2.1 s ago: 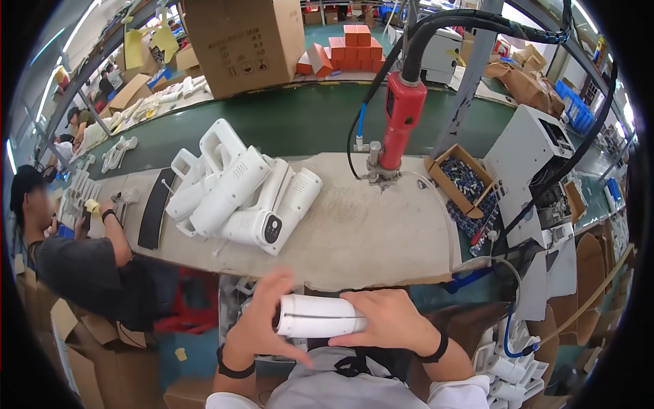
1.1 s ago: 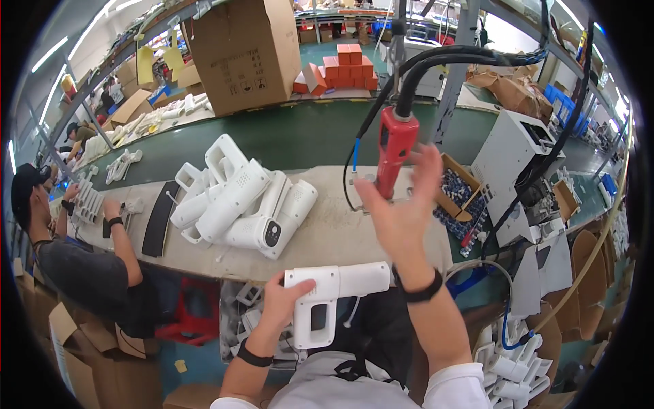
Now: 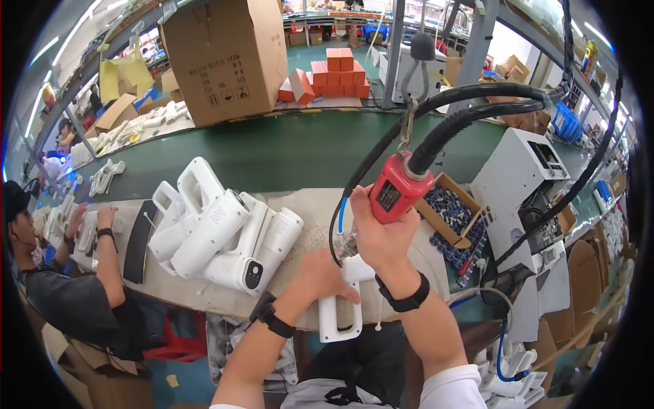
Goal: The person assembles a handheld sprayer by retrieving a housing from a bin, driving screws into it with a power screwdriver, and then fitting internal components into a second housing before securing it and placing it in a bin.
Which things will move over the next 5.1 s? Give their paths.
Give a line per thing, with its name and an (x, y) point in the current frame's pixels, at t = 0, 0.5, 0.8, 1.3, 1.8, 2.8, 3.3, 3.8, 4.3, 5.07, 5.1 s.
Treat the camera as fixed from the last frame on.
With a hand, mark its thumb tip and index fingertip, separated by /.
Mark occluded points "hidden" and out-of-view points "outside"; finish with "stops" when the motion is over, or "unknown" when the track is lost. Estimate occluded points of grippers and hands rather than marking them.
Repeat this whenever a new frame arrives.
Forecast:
red power screwdriver: (390, 202) (378, 203) (379, 208) (380, 208) (426, 202) (414, 255) (403, 276) (423, 266) (393, 253) (382, 245) (382, 249)
white sprayer housing: (344, 281) (347, 276) (349, 273) (349, 281) (351, 276) (354, 282) (357, 284) stops
left hand: (354, 297)/(343, 257) (356, 296)/(340, 252) (357, 299)/(338, 254) (357, 294)/(350, 254) (356, 299)/(340, 257) (351, 302)/(345, 267) (352, 291)/(346, 270) stops
right hand: (354, 191)/(358, 195) (348, 202)/(348, 201) (399, 210)/(355, 196) (333, 215)/(350, 207) (422, 210)/(389, 182) (443, 313)/(415, 255) (386, 315)/(382, 275) (414, 290)/(419, 259) (398, 298)/(386, 257) (385, 284)/(388, 255) (386, 289)/(386, 257)

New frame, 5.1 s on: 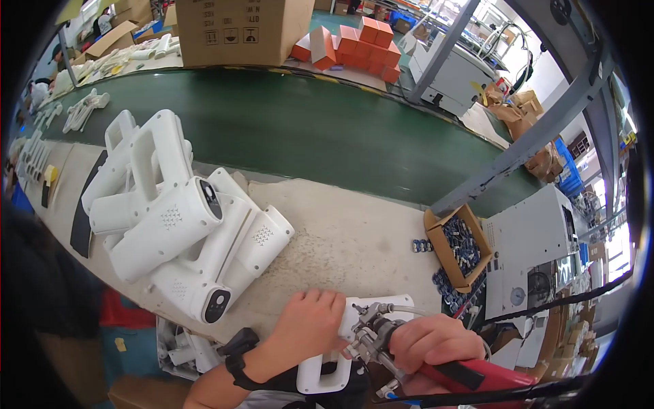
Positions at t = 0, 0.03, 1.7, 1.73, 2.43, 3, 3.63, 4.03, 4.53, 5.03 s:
red power screwdriver: (457, 374) (456, 380) (548, 308) (548, 308) (548, 308) (483, 301) hidden hidden outside hidden
white sprayer housing: (347, 319) (348, 319) (341, 349) (339, 359) outside (299, 379) (323, 349) (326, 350) (321, 350) (345, 305)
left hand: (338, 338)/(337, 302) (338, 338)/(337, 303) (329, 362)/(316, 319) (323, 373)/(311, 332) outside (279, 381)/(267, 356) (309, 344)/(296, 328) (310, 347)/(298, 330) (309, 349)/(298, 334) (339, 307)/(309, 274)
right hand: (430, 400)/(434, 353) (428, 404)/(431, 356) (527, 333)/(564, 282) (479, 378)/(533, 320) outside (413, 308)/(444, 263) outside outside outside (508, 407)/(539, 372)

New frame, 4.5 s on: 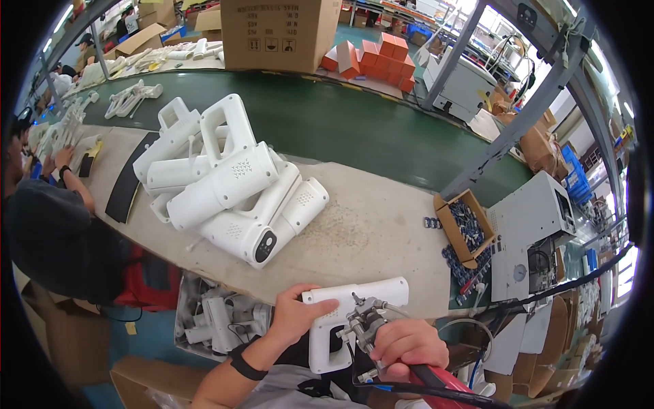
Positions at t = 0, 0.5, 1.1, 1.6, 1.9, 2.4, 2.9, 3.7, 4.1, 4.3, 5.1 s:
red power screwdriver: (429, 380) (551, 302) (451, 205) (448, 211) (458, 228) (457, 233) (434, 230) (466, 218) (532, 268) (544, 276) (495, 273)
white sprayer housing: (345, 307) (367, 268) (366, 268) (365, 265) (363, 265) (363, 267) (369, 266) (370, 247) (377, 234) stops
left hand: (335, 304)/(325, 292) (362, 267)/(337, 240) (357, 283)/(346, 239) (363, 281)/(348, 239) (355, 283)/(342, 235) (361, 278)/(346, 227) (366, 286)/(351, 237) (360, 274)/(340, 228) (363, 260)/(342, 218) stops
right hand: (396, 378)/(407, 357) (510, 283)/(525, 252) (409, 186)/(413, 183) (403, 190)/(414, 185) (402, 207)/(414, 202) (401, 209)/(413, 208) (388, 217)/(395, 220) (428, 202)/(432, 205) (492, 238)/(495, 237) (505, 252)/(505, 247) (447, 250)/(453, 248)

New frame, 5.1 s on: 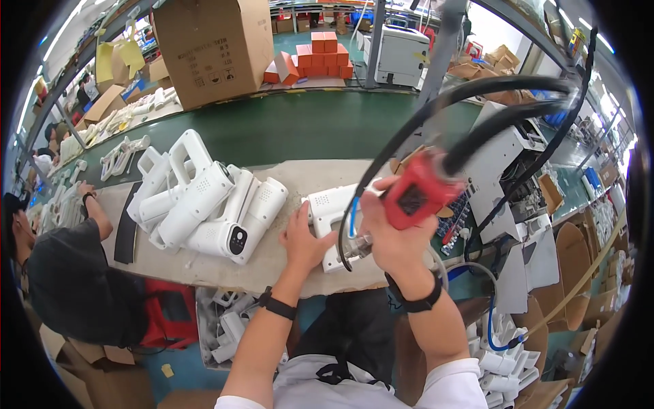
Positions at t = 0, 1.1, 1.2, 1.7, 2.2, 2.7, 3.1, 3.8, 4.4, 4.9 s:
red power screwdriver: (412, 199) (523, 240) (573, 249) (573, 207) (520, 210) (498, 195) (528, 203) (477, 180) (449, 186) (463, 189)
white sprayer housing: (338, 208) (308, 269) (336, 292) (459, 393) hidden hidden hidden hidden hidden hidden
white sprayer housing: (195, 198) (195, 198) (195, 198) (195, 198) (195, 195) (200, 185) (338, 232) stops
left hand: (333, 233)/(306, 201) (307, 259)/(296, 226) (325, 302)/(325, 260) (458, 380)/(466, 361) (200, 226)/(185, 193) (198, 231)/(185, 182) (344, 278)/(328, 232) (389, 264)/(384, 235) (387, 261)/(384, 232) (388, 258)/(376, 224)
right hand: (363, 194)/(372, 191) (505, 271)/(527, 238) (550, 294)/(563, 268) (549, 238)/(549, 217) (475, 200)/(480, 191) (457, 184)/(462, 177) (488, 191)/(494, 182) (445, 169)/(449, 169) (425, 175)/(430, 177) (428, 178)/(434, 181)

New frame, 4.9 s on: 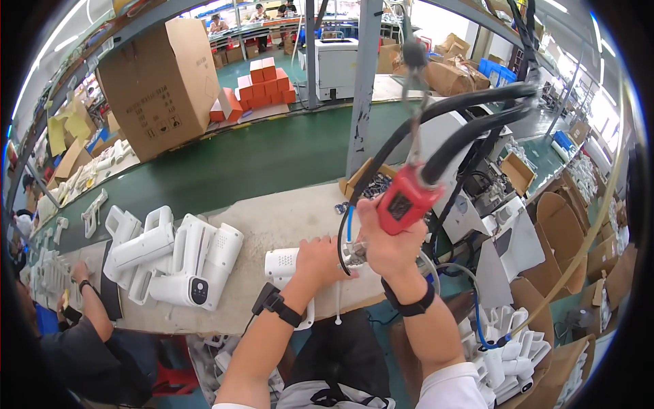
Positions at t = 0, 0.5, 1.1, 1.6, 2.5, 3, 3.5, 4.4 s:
red power screwdriver: (401, 208) (391, 183) (337, 166) (321, 183) (323, 170) (283, 178) (301, 185) (301, 199)
white sprayer housing: (304, 266) (307, 267) (303, 264) (307, 265) (313, 262) (312, 262) (316, 262) (317, 264)
left hand: (353, 281)/(334, 249) (315, 292)/(295, 255) (320, 287)/(297, 257) (321, 286)/(299, 251) (310, 281)/(281, 248) (314, 279)/(285, 252) (316, 283)/(286, 250) (317, 283)/(285, 246)
right hand: (360, 204)/(368, 206) (335, 183)/(346, 182) (297, 169)/(304, 172) (292, 181)/(297, 186) (271, 176)/(280, 178) (251, 183)/(261, 187) (253, 192)/(265, 195) (265, 205)/(276, 207)

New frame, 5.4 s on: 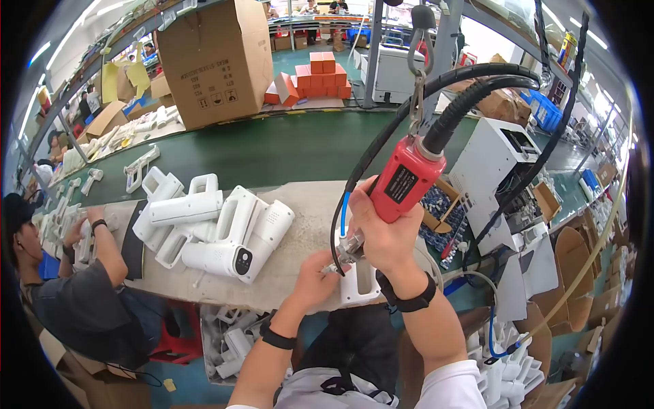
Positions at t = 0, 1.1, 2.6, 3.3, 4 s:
red power screwdriver: (400, 189) (457, 186) (410, 205) (364, 215) (409, 180)
white sprayer housing: (363, 251) (363, 251) (349, 224) (338, 224) (288, 310)
left hand: (344, 271)/(349, 258) (335, 266)/(347, 251) (346, 247)/(327, 218) (346, 245)/(329, 221) (251, 331)/(225, 294)
right hand: (356, 193)/(358, 195) (396, 182)/(396, 179) (374, 208)/(382, 208) (331, 218)/(338, 219) (381, 271)/(418, 234)

